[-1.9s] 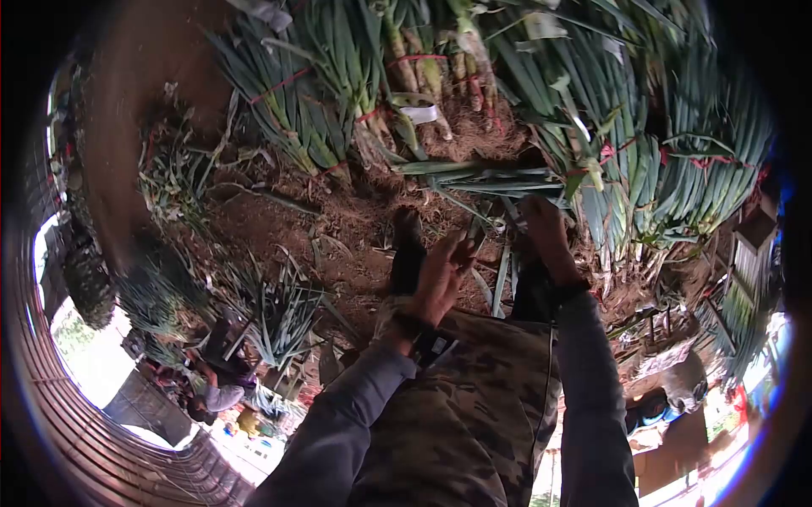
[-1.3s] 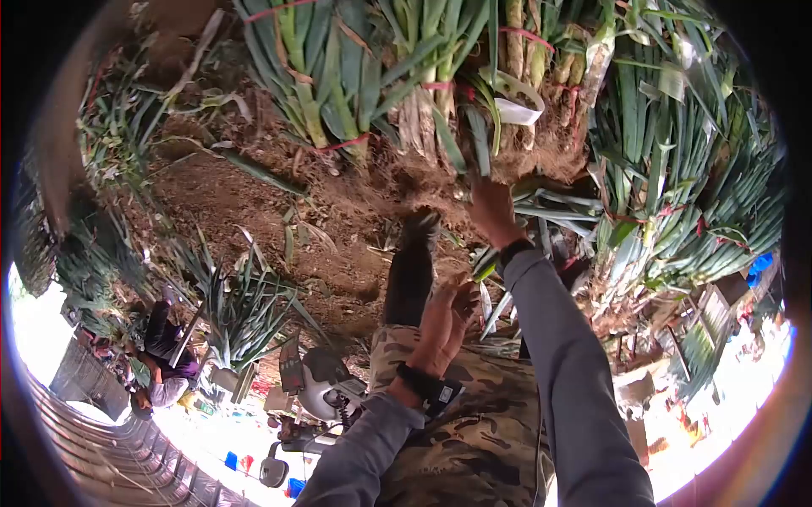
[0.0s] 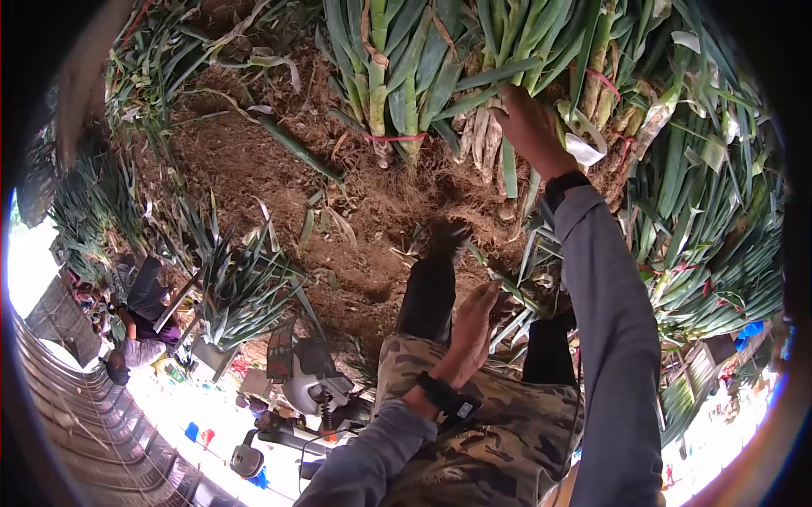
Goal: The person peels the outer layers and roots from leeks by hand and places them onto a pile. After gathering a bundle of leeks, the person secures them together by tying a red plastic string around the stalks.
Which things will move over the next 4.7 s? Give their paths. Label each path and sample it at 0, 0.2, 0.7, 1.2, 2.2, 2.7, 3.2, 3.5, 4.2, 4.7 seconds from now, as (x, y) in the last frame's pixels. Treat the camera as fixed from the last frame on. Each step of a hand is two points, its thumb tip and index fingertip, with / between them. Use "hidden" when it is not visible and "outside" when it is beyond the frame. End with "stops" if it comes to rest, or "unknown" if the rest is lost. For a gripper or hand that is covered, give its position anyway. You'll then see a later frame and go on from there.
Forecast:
thick leek bundle with a dry brown leaf: (393, 61) (393, 61) (396, 71) (413, 87) (557, 289) (689, 302) (695, 293) stops
large leek bundle with long stalks: (520, 51) (520, 51) (520, 51) (520, 51) (520, 51) (520, 51) (520, 51) (520, 51) (520, 51) (516, 32)
knotted red plastic string: (396, 138) (396, 138) (380, 138) (424, 167) (605, 409) (633, 370) (646, 348) stops
left hand: (494, 286)/(502, 282) (498, 287)/(505, 282) (458, 279)/(457, 272) (426, 276)/(417, 268) (500, 292)/(501, 280) (687, 390)/(685, 372) (632, 363)/(625, 358) (598, 377)/(595, 367) (480, 297)/(488, 292) (465, 265)/(474, 262)
right hand: (493, 110)/(500, 82) (497, 111)/(502, 87) (388, 158)/(391, 132) (430, 175)/(449, 180) (610, 442)/(618, 442) (663, 418)/(670, 416) (617, 395)/(619, 389) (615, 373)/(617, 371) (511, 181)/(518, 146) (469, 100)/(481, 82)

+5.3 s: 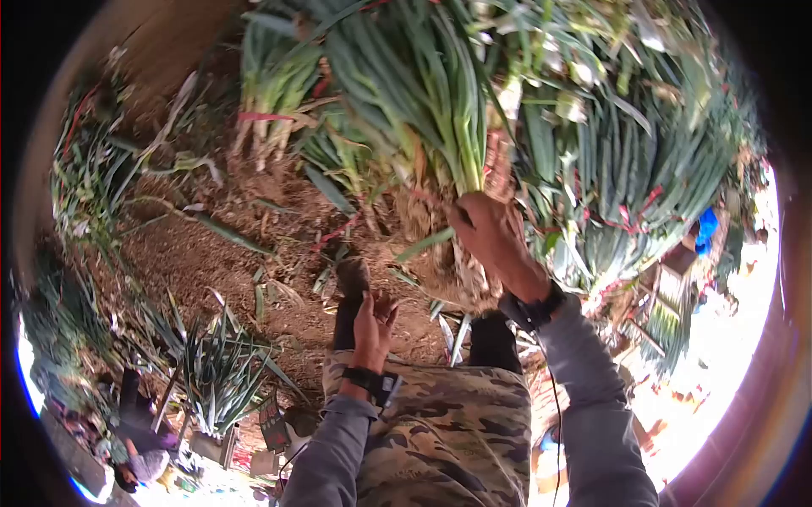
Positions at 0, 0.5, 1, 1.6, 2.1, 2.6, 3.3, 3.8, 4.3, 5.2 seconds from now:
large leek bundle with long stalks: (425, 114) (539, 272) (645, 273) (680, 189) stops
slim leek bundle: (277, 76) (277, 76) (277, 76) (277, 76) (277, 76) (277, 76) (277, 76) (277, 76) (277, 76) (313, 83)
short red plastic string: (438, 203) (584, 343) (611, 308) (626, 285) stops
long red plastic string: hidden (475, 180) (670, 196) (685, 235) stops
left hand: (363, 292)/(379, 291) (453, 295)/(472, 288) (658, 324)/(656, 307) (595, 317)/(591, 317) (552, 328)/(554, 325) (479, 339)/(487, 336) (392, 340)/(407, 337) (371, 315)/(385, 305) (231, 238)/(246, 236) (218, 210)/(245, 213)
right hand: (449, 214)/(462, 210) (590, 391)/(588, 379) (660, 376)/(663, 370) (599, 379)/(599, 372) (581, 362)/(586, 343) (521, 340)/(520, 325) (426, 383)/(422, 361) (440, 240)/(435, 234) (266, 129)/(284, 119) (290, 135)/(306, 134)

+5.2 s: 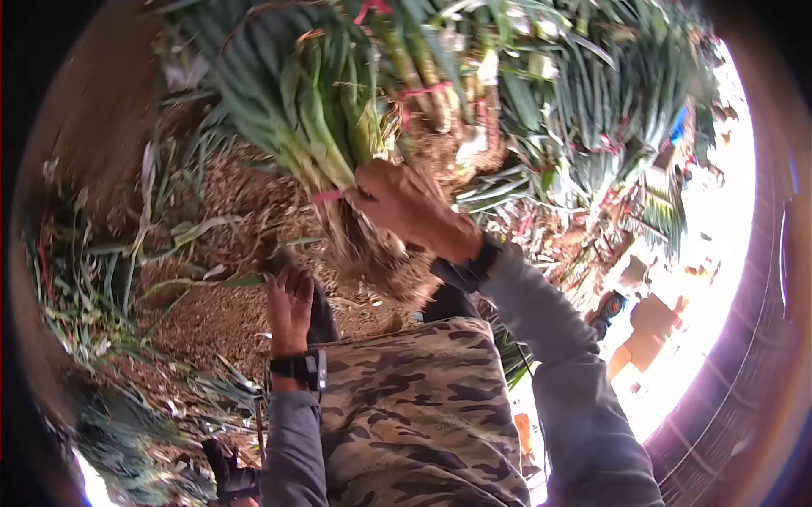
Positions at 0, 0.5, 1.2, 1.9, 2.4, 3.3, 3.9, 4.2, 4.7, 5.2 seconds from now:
slim leek bundle: (304, 114) (442, 208) (536, 163) stops
left hand: (266, 274)/(289, 263) (448, 239)/(465, 222) (635, 245)/(615, 233) (573, 318)/(561, 308) (637, 344)/(621, 340) (641, 297)/(628, 295) (651, 288)/(643, 285) (655, 306)/(647, 305) (652, 309)/(644, 309) (663, 295)/(659, 293)
right hand: (351, 197)/(367, 191) (591, 335)/(596, 333) (619, 334)/(618, 331) (601, 350)/(606, 329) (604, 334)/(595, 327) (651, 302)/(647, 293) (653, 301)/(647, 295) (657, 310)/(648, 309) (663, 307)/(655, 307) (681, 282)/(677, 281)

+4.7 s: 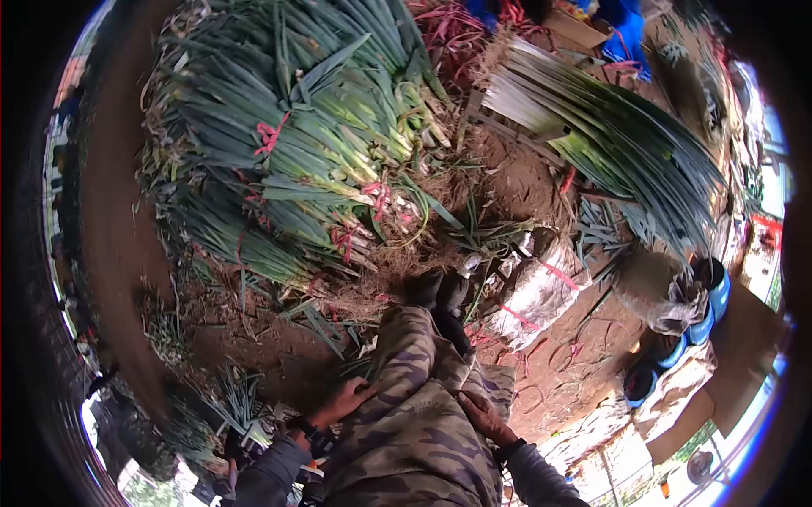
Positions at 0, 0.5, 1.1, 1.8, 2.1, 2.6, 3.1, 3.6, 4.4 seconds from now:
short red plastic string: (377, 199) (377, 199) (377, 199) (377, 199) (377, 199) (377, 199) (377, 191) (378, 182) (392, 185)
left hand: (374, 390)/(369, 385) (382, 367)/(384, 363) (473, 415)/(478, 402) (416, 249)/(413, 247) (441, 266)/(434, 251) (464, 271)/(450, 255) (408, 241)/(397, 232) (384, 211)/(374, 206) (441, 223)/(443, 220)
right hand: (464, 397)/(455, 392) (501, 339)/(500, 335) (579, 281)/(584, 303) (393, 197)/(380, 175) (406, 206)/(396, 187) (466, 223)/(461, 219) (443, 237)/(443, 228) (399, 192)/(401, 187) (422, 200)/(423, 202)

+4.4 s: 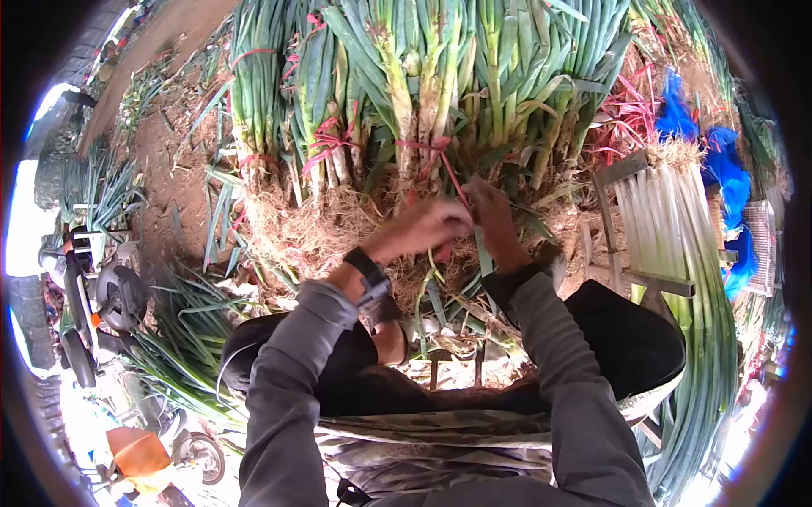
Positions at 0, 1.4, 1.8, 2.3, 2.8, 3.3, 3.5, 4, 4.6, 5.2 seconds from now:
short red plastic string: (440, 158) (427, 187) (412, 200) (526, 102) hidden hidden hidden hidden hidden hidden
left hand: (466, 232)/(470, 233) (405, 179)/(403, 172) (385, 202)/(377, 190) (335, 208)/(333, 193) (369, 224)/(368, 204) (466, 238)/(463, 213) (471, 269)/(478, 239) (410, 117)/(392, 115) (415, 110)/(400, 103) (422, 115)/(409, 102)
right hand: (468, 186)/(461, 195) (467, 181)/(463, 181) (444, 184)/(438, 175) (582, 108)/(572, 121) (782, 265)/(784, 267) (776, 216)/(777, 217) (710, 113)/(713, 110) outside outside (387, 11)/(403, 21)

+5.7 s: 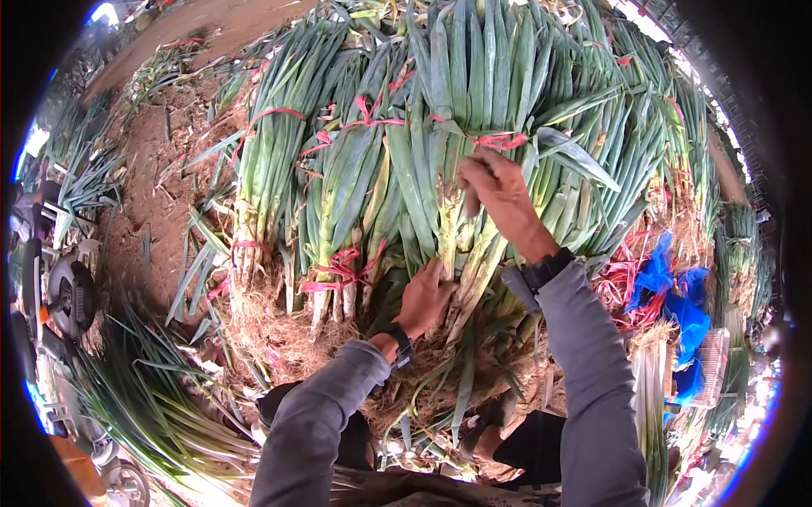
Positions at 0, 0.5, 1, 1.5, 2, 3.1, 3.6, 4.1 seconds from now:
long red plastic string: (495, 142) (455, 132) (456, 125) (661, 219) hidden hidden hidden hidden
left hand: (454, 285)/(443, 265) (455, 285)/(446, 266) (453, 287)/(444, 269) (458, 288)/(440, 280) (470, 302)/(466, 292) (338, 298)/(329, 284) (330, 304)/(327, 282) (329, 301)/(328, 296)
right hand: (467, 174)/(470, 186) (452, 236)/(448, 221) (503, 153)/(498, 145) (737, 308)/(739, 306) (721, 408)/(727, 405) (396, 317)/(397, 298) (370, 294)/(372, 288) (372, 292)/(373, 271)

